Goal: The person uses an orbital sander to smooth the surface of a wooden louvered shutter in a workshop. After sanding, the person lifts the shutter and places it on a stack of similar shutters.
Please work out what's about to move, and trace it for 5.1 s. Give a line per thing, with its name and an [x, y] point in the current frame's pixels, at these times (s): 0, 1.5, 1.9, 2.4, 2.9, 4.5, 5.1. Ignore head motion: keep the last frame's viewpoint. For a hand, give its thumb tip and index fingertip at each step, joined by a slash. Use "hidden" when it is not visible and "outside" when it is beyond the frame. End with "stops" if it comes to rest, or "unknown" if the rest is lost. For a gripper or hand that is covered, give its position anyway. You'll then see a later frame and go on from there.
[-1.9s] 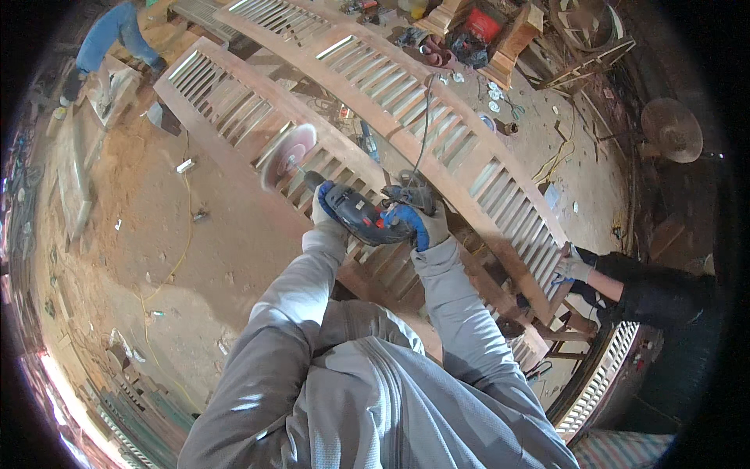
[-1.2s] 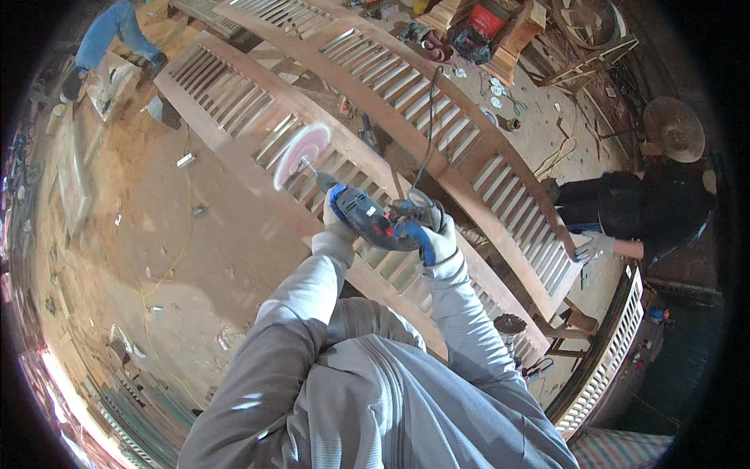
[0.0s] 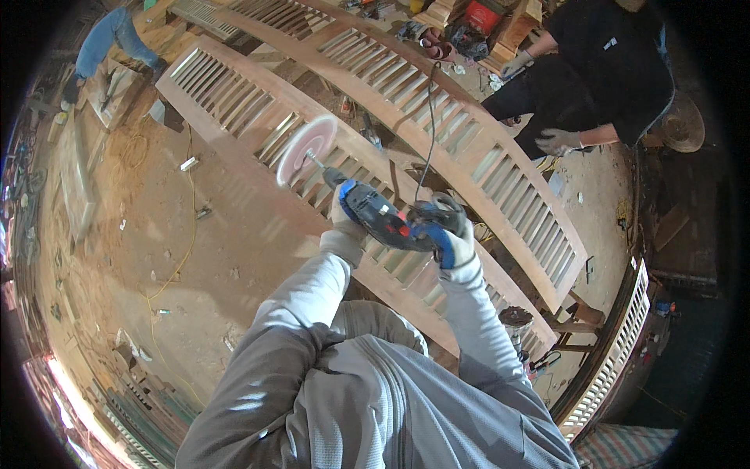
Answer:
corded drill with sanding disc: [373, 213] [376, 223] [397, 239] [396, 234] [375, 249] [402, 238] [398, 235]
left hand: [346, 180]/[355, 190] [356, 190]/[360, 207] [370, 202]/[379, 215] [372, 198]/[381, 210] [345, 197]/[370, 201] [369, 201]/[377, 207] [360, 200]/[369, 203]
right hand: [429, 229]/[430, 197] [421, 241]/[420, 207] [451, 264]/[453, 226] [446, 261]/[452, 224] [440, 270]/[438, 244] [442, 263]/[441, 226] [445, 230]/[443, 209]

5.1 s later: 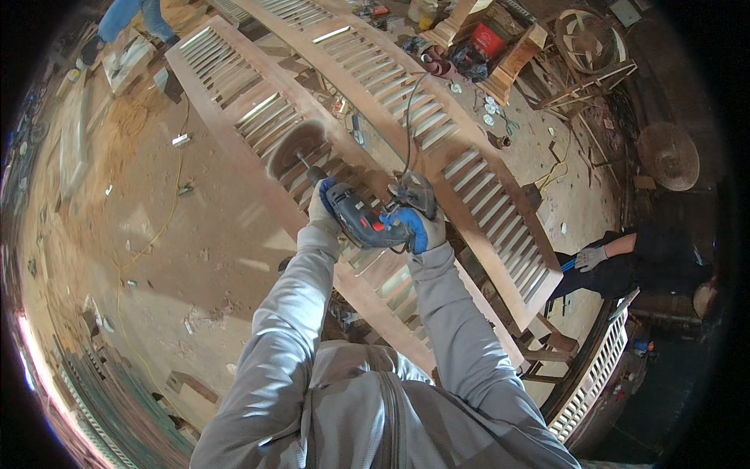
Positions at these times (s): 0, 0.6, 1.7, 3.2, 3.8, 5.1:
corded drill with sanding disc: [354, 215] [372, 215] [364, 231] [378, 256] [392, 246] [399, 264]
left hand: [326, 180]/[334, 184] [346, 178]/[359, 183] [334, 193]/[344, 196] [345, 218]/[355, 223] [361, 207]/[370, 214] [370, 226]/[380, 233]
right hand: [399, 209]/[400, 189] [433, 228]/[432, 205] [418, 225]/[414, 209] [436, 271]/[437, 238] [446, 259]/[445, 233] [447, 277]/[448, 246]

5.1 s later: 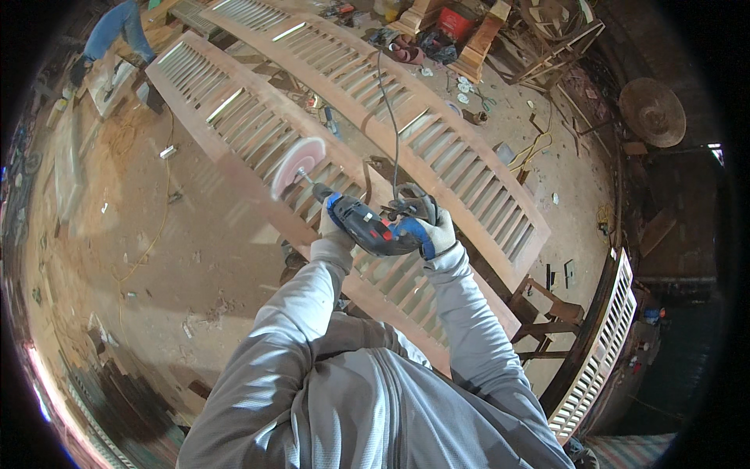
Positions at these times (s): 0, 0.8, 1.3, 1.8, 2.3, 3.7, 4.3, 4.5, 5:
corded drill with sanding disc: [361, 223] [373, 238] [396, 255] [396, 262] [398, 272] [461, 300] [441, 308] [461, 320] [449, 318]
left hand: [333, 194]/[343, 199] [345, 205]/[353, 215] [360, 218]/[370, 226] [366, 225]/[378, 232] [366, 237]/[375, 246] [422, 265]/[435, 270] [404, 272]/[414, 281] [425, 280]/[436, 287] [418, 281]/[426, 294]
right hand: [405, 226]/[403, 196] [416, 246]/[414, 217] [446, 265]/[443, 233] [451, 279]/[447, 251] [447, 292]/[444, 268] [523, 313]/[522, 290] [489, 324]/[486, 301] [516, 332]/[513, 309] [492, 340]/[490, 318]

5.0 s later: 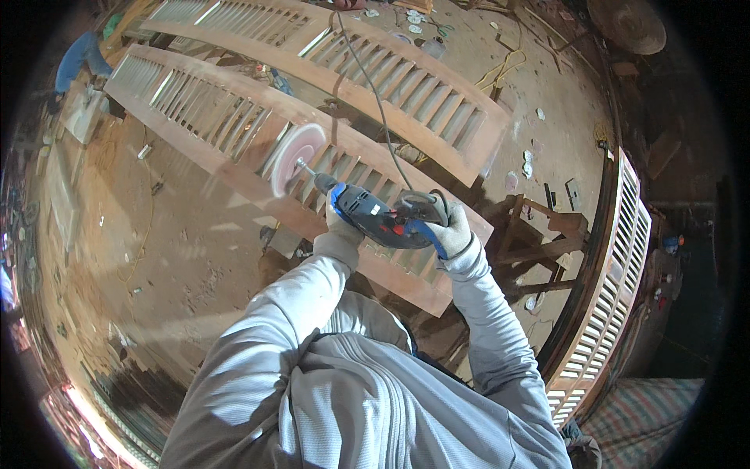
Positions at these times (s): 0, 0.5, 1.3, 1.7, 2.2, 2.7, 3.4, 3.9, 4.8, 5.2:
corded drill with sanding disc: [368, 213] [401, 222] [372, 174] [214, 174] [135, 200] [107, 207] [72, 203] [105, 117] [63, 122] [56, 131]
left hand: [339, 184]/[349, 195] [363, 190]/[378, 198] [335, 135]/[357, 143] [181, 158]/[195, 153] [124, 197]/[135, 190] [99, 205]/[107, 197] [80, 200]/[83, 200] [122, 107]/[124, 109] [70, 117]/[70, 119] [57, 124]/[57, 127]
right hand: [413, 225]/[406, 197] [469, 225]/[457, 202] [465, 167]/[462, 134] [297, 152]/[338, 101] [140, 194]/[135, 184] [112, 194]/[111, 191] [109, 115]/[118, 96] [99, 100]/[98, 110] [102, 65]/[104, 58] [121, 52]/[128, 49]

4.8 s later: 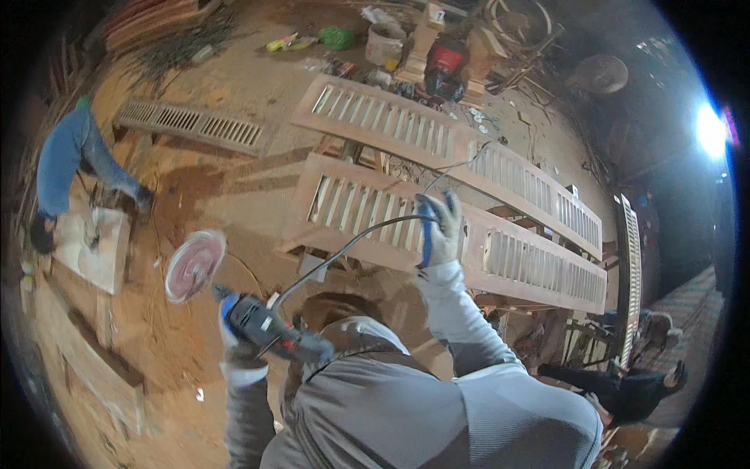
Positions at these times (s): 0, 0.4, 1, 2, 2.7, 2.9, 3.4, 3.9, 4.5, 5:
corded drill with sanding disc: [260, 325] [160, 317] [155, 111] outside outside outside outside [466, 55] [456, 132] [458, 138]
left hand: [232, 300]/[241, 307] [167, 314]/[178, 323] [156, 163]/[153, 175] [252, 37]/[251, 42] outside/[356, 5] outside [419, 26]/[418, 30] [429, 64]/[430, 70] [419, 62]/[424, 73] [416, 60]/[420, 71]
right hand: [426, 215]/[428, 200] [359, 175]/[358, 169] [338, 137]/[325, 134] [301, 76]/[300, 81] outside [425, 22]/[426, 25] [419, 14]/[422, 22] [424, 74]/[427, 86] [414, 142]/[414, 150] [395, 150]/[395, 155]

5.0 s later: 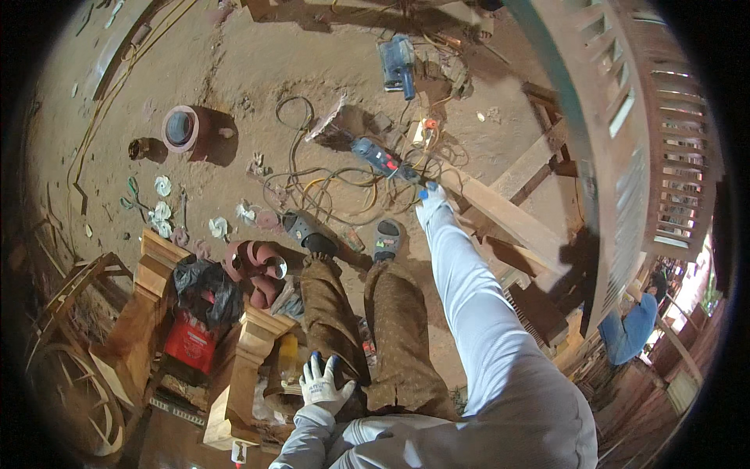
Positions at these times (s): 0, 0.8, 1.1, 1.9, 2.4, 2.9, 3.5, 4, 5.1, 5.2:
long wooden louvered shutter: [598, 53] [598, 53] [598, 53] outside outside hidden hidden outside hidden hidden
left hand: [353, 385]/[334, 358] [224, 334]/[235, 332] [201, 326]/[206, 319] outside outside unknown
right hand: [417, 201]/[418, 192] [428, 239]/[431, 229] [509, 91]/[516, 76] outside outside outside unknown

